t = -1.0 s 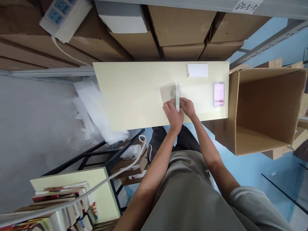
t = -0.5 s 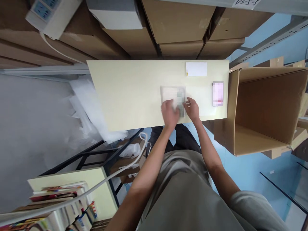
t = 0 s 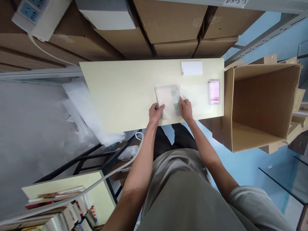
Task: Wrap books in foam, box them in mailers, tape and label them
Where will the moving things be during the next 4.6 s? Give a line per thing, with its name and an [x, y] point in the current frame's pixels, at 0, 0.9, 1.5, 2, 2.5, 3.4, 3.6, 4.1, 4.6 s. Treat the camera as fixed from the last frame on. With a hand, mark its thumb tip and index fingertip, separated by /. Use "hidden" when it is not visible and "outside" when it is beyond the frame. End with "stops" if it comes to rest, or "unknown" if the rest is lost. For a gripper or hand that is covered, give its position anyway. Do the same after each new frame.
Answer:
book wrapped in white foam: [168, 101] [192, 99] [154, 108] [140, 103] [147, 106] [106, 89] stops
left hand: [164, 105]/[161, 104] [186, 104]/[183, 99] [156, 111]/[152, 110] [150, 112]/[142, 106] [143, 109]/[143, 105] [84, 129]/[78, 120] [57, 179]/[46, 170] outside outside

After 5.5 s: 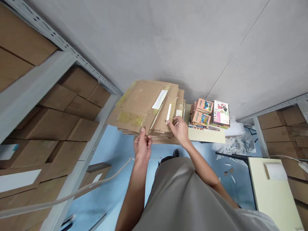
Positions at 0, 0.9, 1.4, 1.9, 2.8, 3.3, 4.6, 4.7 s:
small brown cardboard mailer box: [168, 110] [219, 111] [260, 170] [284, 200] [282, 204] [288, 206] stops
left hand: [145, 126]/[146, 134] [166, 129]/[164, 137] [259, 147]/[251, 135] [303, 192]/[294, 180] [304, 202]/[296, 194] unknown
right hand: [164, 121]/[168, 123] [231, 136]/[230, 128] [286, 207]/[277, 198] outside outside/[293, 230] outside outside/[302, 228] outside/[302, 229]

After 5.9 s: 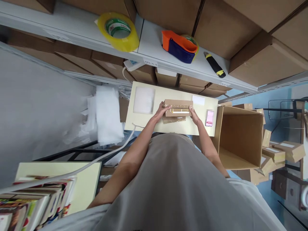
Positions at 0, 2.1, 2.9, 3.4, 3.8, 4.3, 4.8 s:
orange and blue tape dispenser: [180, 47] [180, 47] [178, 44] [178, 42] [182, 106] [180, 113] [171, 121]
left hand: [171, 107]/[164, 100] [171, 110]/[162, 104] [179, 68]/[173, 52] [167, 94]/[168, 88] [175, 117]/[173, 111] [176, 123]/[174, 121] [160, 117]/[163, 109]

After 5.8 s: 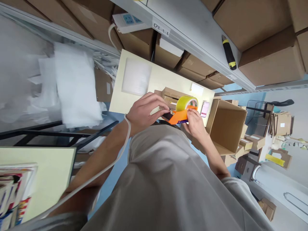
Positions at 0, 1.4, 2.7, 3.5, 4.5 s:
small brown cardboard mailer box: [172, 99] [172, 99] [172, 99] [172, 99] [166, 106]
orange and blue tape dispenser: [181, 112] [180, 101] [213, 111] [196, 108] [195, 109]
left hand: [170, 112]/[166, 109] [163, 95]/[158, 96] [163, 98]/[160, 98] [161, 97]/[159, 99] [160, 101]/[154, 96]
right hand: [181, 120]/[179, 114] [177, 105]/[182, 104] [210, 114]/[213, 116] [193, 112]/[193, 109] [181, 108]/[183, 106]

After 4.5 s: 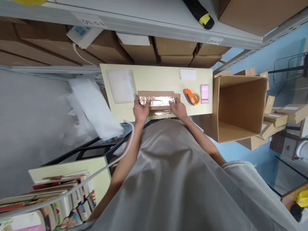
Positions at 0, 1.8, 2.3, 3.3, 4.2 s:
small brown cardboard mailer box: [158, 103] [158, 95] [157, 96] stops
left hand: [149, 100]/[142, 97] [137, 94]/[138, 89] [138, 102]/[130, 98] [150, 108]/[158, 107] [127, 87]/[113, 87]
right hand: [171, 101]/[174, 98] [175, 83]/[173, 93] [174, 98]/[175, 98] [164, 86]/[161, 89] [161, 108]/[162, 107]

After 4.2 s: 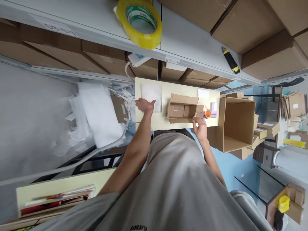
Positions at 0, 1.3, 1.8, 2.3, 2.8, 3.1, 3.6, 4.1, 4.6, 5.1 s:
book wrapped in white foam: [152, 96] [191, 109] [185, 107] [184, 110] [191, 111] [191, 111] [191, 111] hidden hidden hidden
left hand: [155, 100]/[142, 98] [186, 113]/[191, 107] [178, 109]/[181, 105] [176, 111]/[180, 107] [169, 112]/[163, 102] [176, 121]/[171, 105] [171, 109]/[166, 93] [169, 110]/[167, 106] [170, 107]/[169, 106] [171, 108]/[167, 103]
right hand: [194, 120]/[191, 119] [199, 109]/[193, 107] [186, 110]/[183, 106] [183, 112]/[181, 107] [200, 111]/[200, 106] [189, 119]/[191, 110] [189, 112]/[195, 98] [193, 112]/[191, 109] [194, 107]/[191, 105] [202, 108]/[199, 107]

